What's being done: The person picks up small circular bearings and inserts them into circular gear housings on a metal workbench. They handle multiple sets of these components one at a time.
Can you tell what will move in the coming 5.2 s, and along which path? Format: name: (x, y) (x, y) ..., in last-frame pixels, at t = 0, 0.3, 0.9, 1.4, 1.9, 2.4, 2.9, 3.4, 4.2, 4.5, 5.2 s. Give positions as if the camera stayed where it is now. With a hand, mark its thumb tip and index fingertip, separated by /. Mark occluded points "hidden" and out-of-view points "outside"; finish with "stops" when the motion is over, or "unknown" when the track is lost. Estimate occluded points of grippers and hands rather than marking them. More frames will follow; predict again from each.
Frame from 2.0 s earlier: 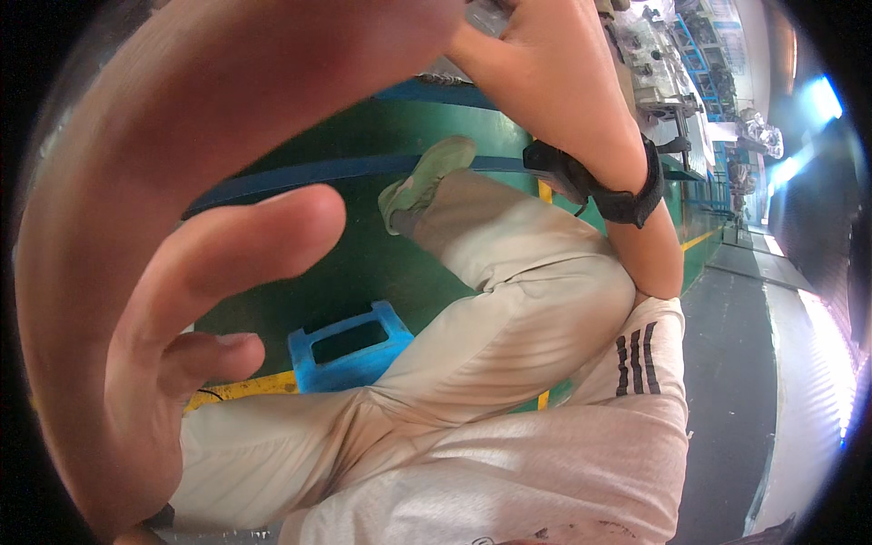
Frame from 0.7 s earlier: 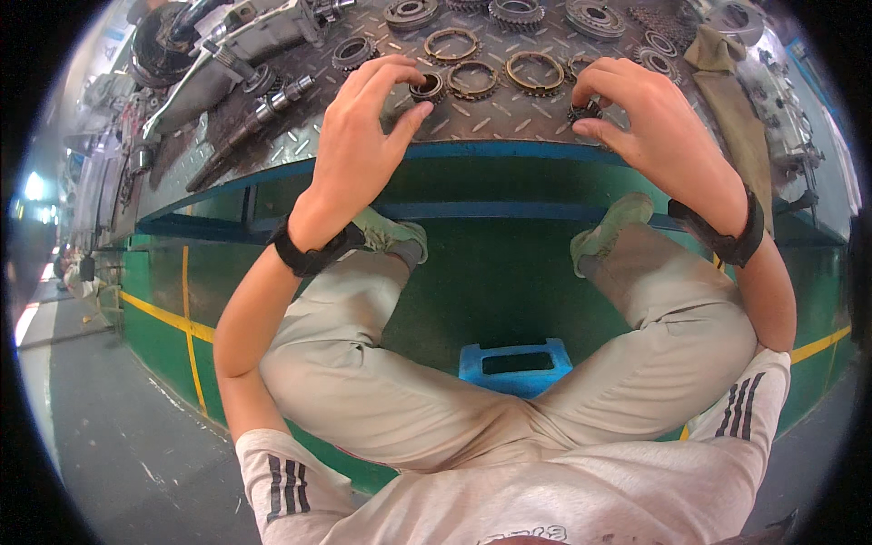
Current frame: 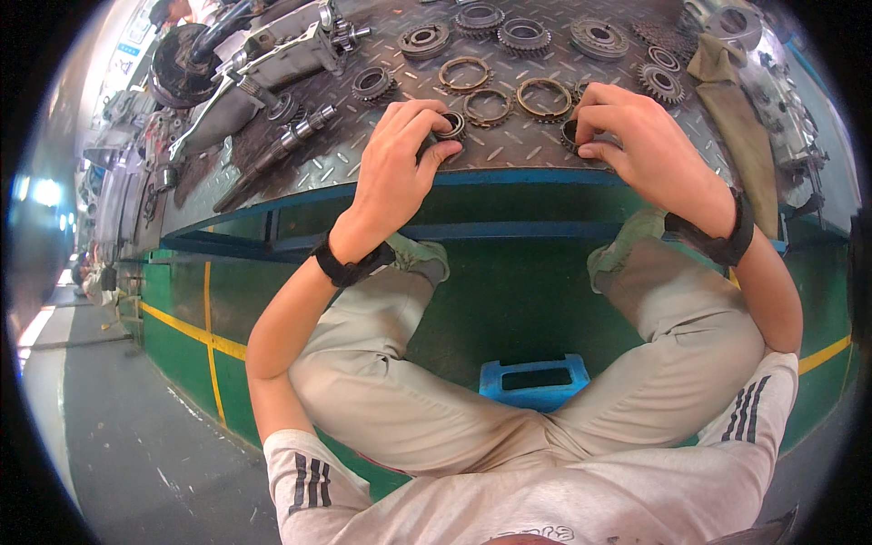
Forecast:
steel needle roller bearing: (448, 125) (454, 124) (454, 126) (452, 125) (452, 122) (453, 125) (455, 128) (455, 128) (452, 126) (460, 125) (535, 133)
dark needle bearing cage: (574, 132) (574, 133) (574, 134) (575, 139) (575, 138) (577, 138) (577, 139) (568, 139) (574, 143) (568, 146) (557, 150)
small steel roller bearing: hidden hidden hidden hidden hidden (427, 156) (427, 156) (450, 109) (464, 123) hidden hidden
left hand: (452, 144)/(444, 121) (459, 144)/(450, 117) (458, 144)/(450, 122) (459, 145)/(440, 121) (458, 142)/(449, 118) (458, 143)/(441, 111) (396, 132)/(388, 107) (439, 125)/(434, 95) (450, 142)/(445, 116) (457, 146)/(452, 127) (531, 157)/(532, 135)
right hand: (588, 149)/(593, 135) (589, 150)/(596, 136) (589, 149)/(594, 135) (588, 155)/(587, 142) (589, 153)/(585, 141) (589, 154)/(586, 141) (591, 152)/(590, 139) (580, 155)/(581, 141) (591, 157)/(594, 137) (580, 159)/(576, 132) (558, 160)/(544, 112)

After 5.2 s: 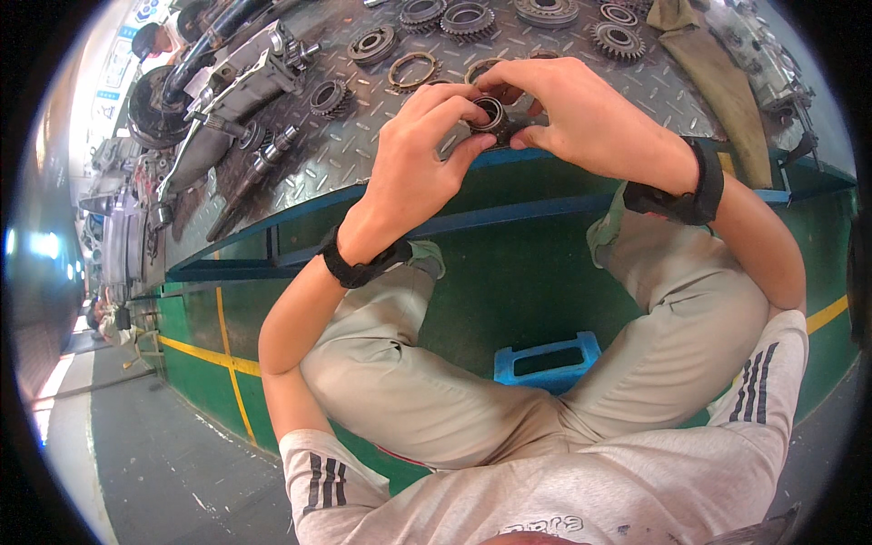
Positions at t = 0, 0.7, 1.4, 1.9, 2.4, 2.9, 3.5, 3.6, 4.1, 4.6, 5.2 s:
steel needle roller bearing: (485, 114) (372, 118) (291, 91) (313, 90) (315, 90) (304, 70) (367, 117) (367, 117) (367, 117) (361, 121) hidden
dark needle bearing cage: (512, 128) (486, 129) (490, 128) (490, 128) (490, 128) (490, 128) (490, 128) (490, 128) (490, 119) (484, 122) (511, 110)
left hand: (486, 139)/(480, 118) (378, 131)/(367, 120) (305, 101)/(295, 95) (324, 95)/(313, 87) (323, 96)/(320, 92) (304, 89)/(302, 77) (334, 115)/(328, 92) (338, 114)/(331, 91) (342, 114)/(329, 102) (357, 125)/(355, 116) (470, 130)/(456, 114)
right hand: (514, 138)/(489, 92) (505, 131)/(496, 105) (518, 119)/(503, 88) (534, 132)/(526, 114) (536, 133)/(533, 118) (528, 134)/(524, 121) (511, 141)/(501, 126) (510, 143)/(501, 128) (515, 127)/(510, 113) (510, 130)/(509, 117) (523, 121)/(529, 103)

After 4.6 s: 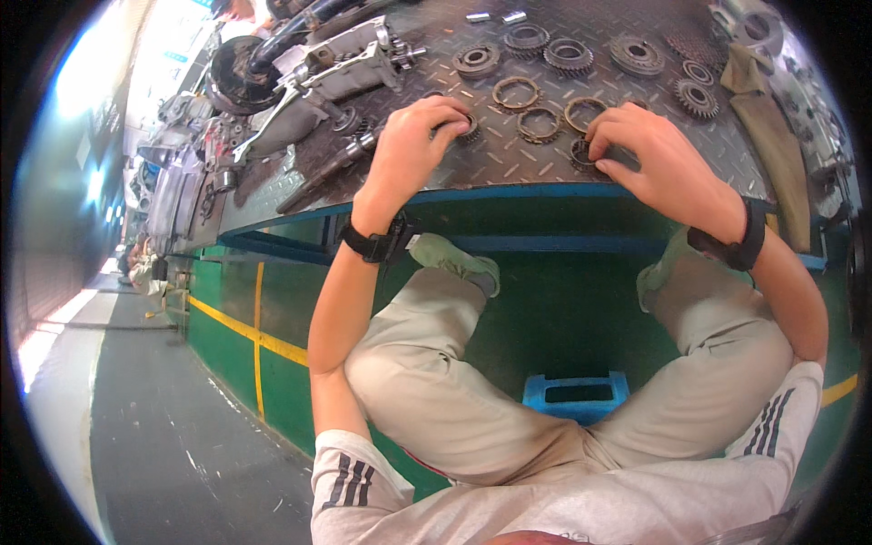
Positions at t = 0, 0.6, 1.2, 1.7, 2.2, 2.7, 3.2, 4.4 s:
steel needle roller bearing: (466, 127) hidden hidden hidden hidden (575, 137) (574, 137) hidden
dark needle bearing cage: (585, 154) (609, 148) (632, 143) (634, 146) (637, 148) (623, 148) (600, 147) hidden
left hand: (463, 129)/(462, 120) (567, 158)/(557, 141) (577, 150)/(562, 139) (592, 148)/(580, 140) (601, 159)/(589, 140) (587, 159)/(578, 130) (589, 155)/(577, 118) (591, 149)/(579, 110)
right hand: (605, 167)/(607, 154) (616, 160)/(624, 145) (642, 164)/(639, 144) (647, 167)/(651, 151) (643, 166)/(646, 147) (616, 164)/(610, 136) (602, 167)/(587, 137) (595, 144)/(589, 126)

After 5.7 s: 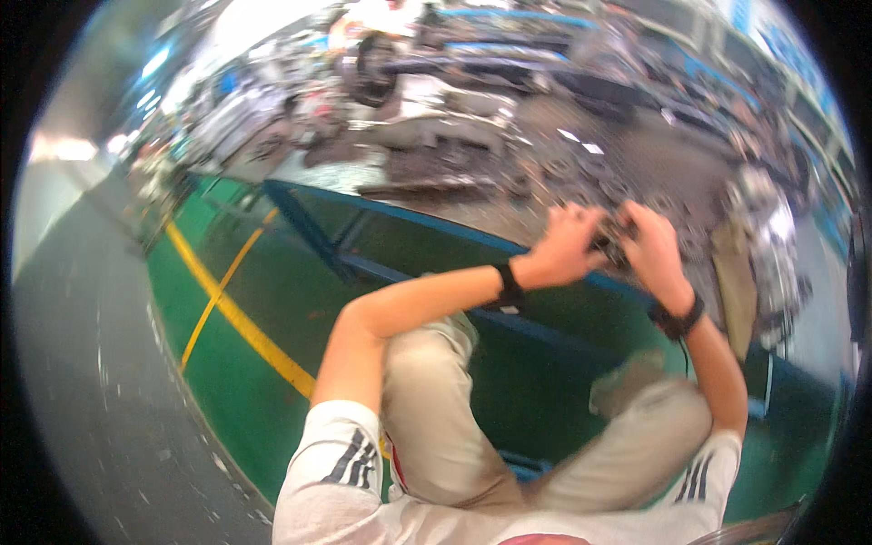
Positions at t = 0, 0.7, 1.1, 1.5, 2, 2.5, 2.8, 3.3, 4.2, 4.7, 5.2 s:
steel needle roller bearing: (601, 238) (586, 244) (583, 243) (591, 244) (586, 243) (596, 236) (597, 233) (571, 220) (572, 235) (574, 239) (580, 230)
dark needle bearing cage: (619, 248) (609, 239) (618, 248) (625, 256) (610, 246) (619, 250) (613, 249) (598, 240) (595, 243) (611, 247) (608, 250)
left hand: (599, 257)/(602, 212) (595, 260)/(599, 226) (594, 256)/(598, 228) (596, 259)/(602, 228) (599, 261)/(602, 224) (598, 252)/(597, 222) (600, 248)/(598, 218) (575, 224)/(574, 196) (570, 245)/(573, 222) (571, 250)/(574, 227) (580, 242)/(582, 221)
right hand: (625, 236)/(628, 224) (607, 243)/(612, 228) (603, 245)/(607, 234) (622, 263)/(628, 241) (605, 257)/(606, 243) (614, 262)/(617, 247) (606, 265)/(611, 240) (598, 254)/(608, 235) (591, 254)/(594, 239) (606, 253)/(610, 239) (607, 262)/(610, 243)

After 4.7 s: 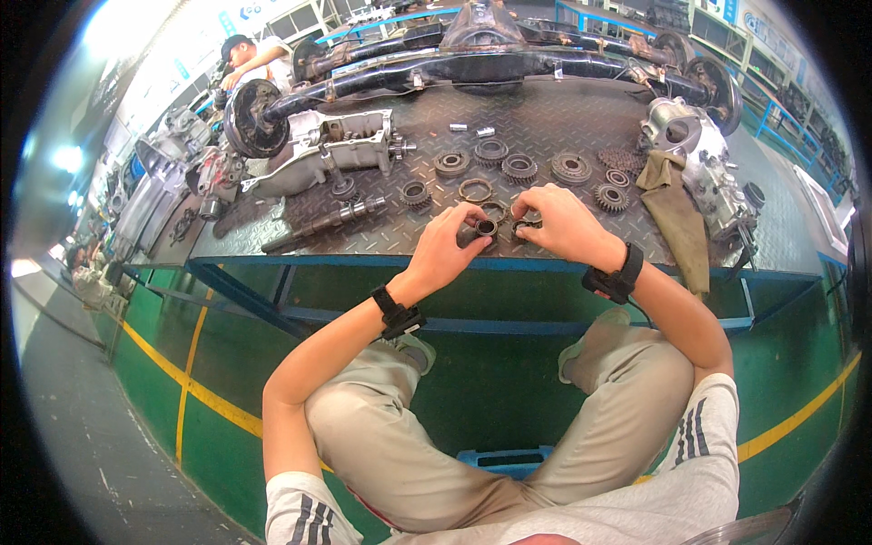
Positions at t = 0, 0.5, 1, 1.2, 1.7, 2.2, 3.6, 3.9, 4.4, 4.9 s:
steel needle roller bearing: (485, 229) (487, 218) (485, 211) (495, 216) (477, 230) (500, 211) (499, 216) (474, 223) (472, 224) (479, 222)
dark needle bearing cage: (526, 225) (523, 229) (538, 210) (540, 228) (529, 219) (536, 209) (541, 232) (540, 233) (553, 223) (539, 230)
small dark bearing sleeve: hidden hidden (521, 224) (523, 226) (531, 228) (539, 231) stops
left hand: (485, 241)/(481, 217) (491, 230)/(487, 208) (487, 226)/(482, 202) (495, 228)/(489, 203) (486, 246)/(486, 213) (509, 226)/(508, 197) (506, 232)/(509, 206) (487, 238)/(486, 209) (484, 236)/(482, 202) (491, 238)/(480, 220)
right hand: (522, 233)/(522, 217) (526, 242)/(524, 221) (539, 222)/(536, 198) (543, 243)/(540, 219) (525, 233)/(522, 216) (537, 220)/(530, 203) (542, 243)/(536, 219) (546, 244)/(534, 222) (551, 235)/(545, 215) (551, 239)/(547, 227)

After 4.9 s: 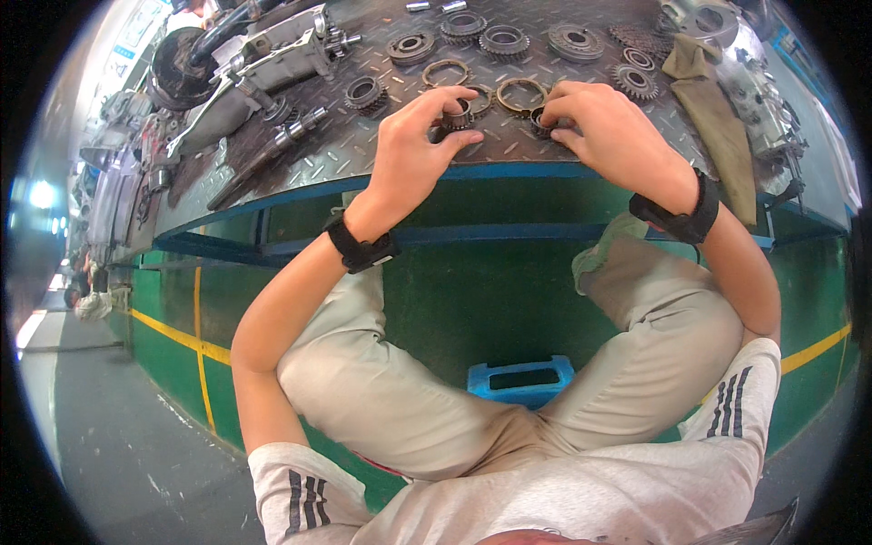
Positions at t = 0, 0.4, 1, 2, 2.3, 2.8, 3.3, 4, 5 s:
steel needle roller bearing: (456, 116) (451, 115) (457, 120) (489, 119) (425, 99) (412, 129) (424, 96) (423, 123) (458, 128)
dark needle bearing cage: (542, 121) (544, 120) (551, 124) (546, 88) (544, 76) (570, 103) (550, 114) (590, 102) (565, 119)
small steel roller bearing: hidden hidden hidden hidden (455, 132) (455, 132) (422, 127) hidden hidden
small dark bearing sleeve: (542, 123) (542, 123) (542, 123) (542, 123) (542, 123) (542, 123) (556, 122) (575, 121) (542, 126)
left hand: (475, 135)/(457, 114) (465, 122)/(455, 105) (465, 142)/(454, 120) (492, 147)/(475, 119) (447, 116)/(429, 79) (428, 145)/(424, 105) (434, 112)/(431, 78) (429, 135)/(431, 104) (464, 146)/(462, 105)
right hand: (560, 133)/(554, 118) (560, 129)/(557, 113) (561, 136)/(557, 110) (579, 144)/(572, 116) (536, 105)/(528, 55) (567, 125)/(565, 91) (547, 121)/(543, 103) (578, 119)/(577, 98) (550, 139)/(545, 105)

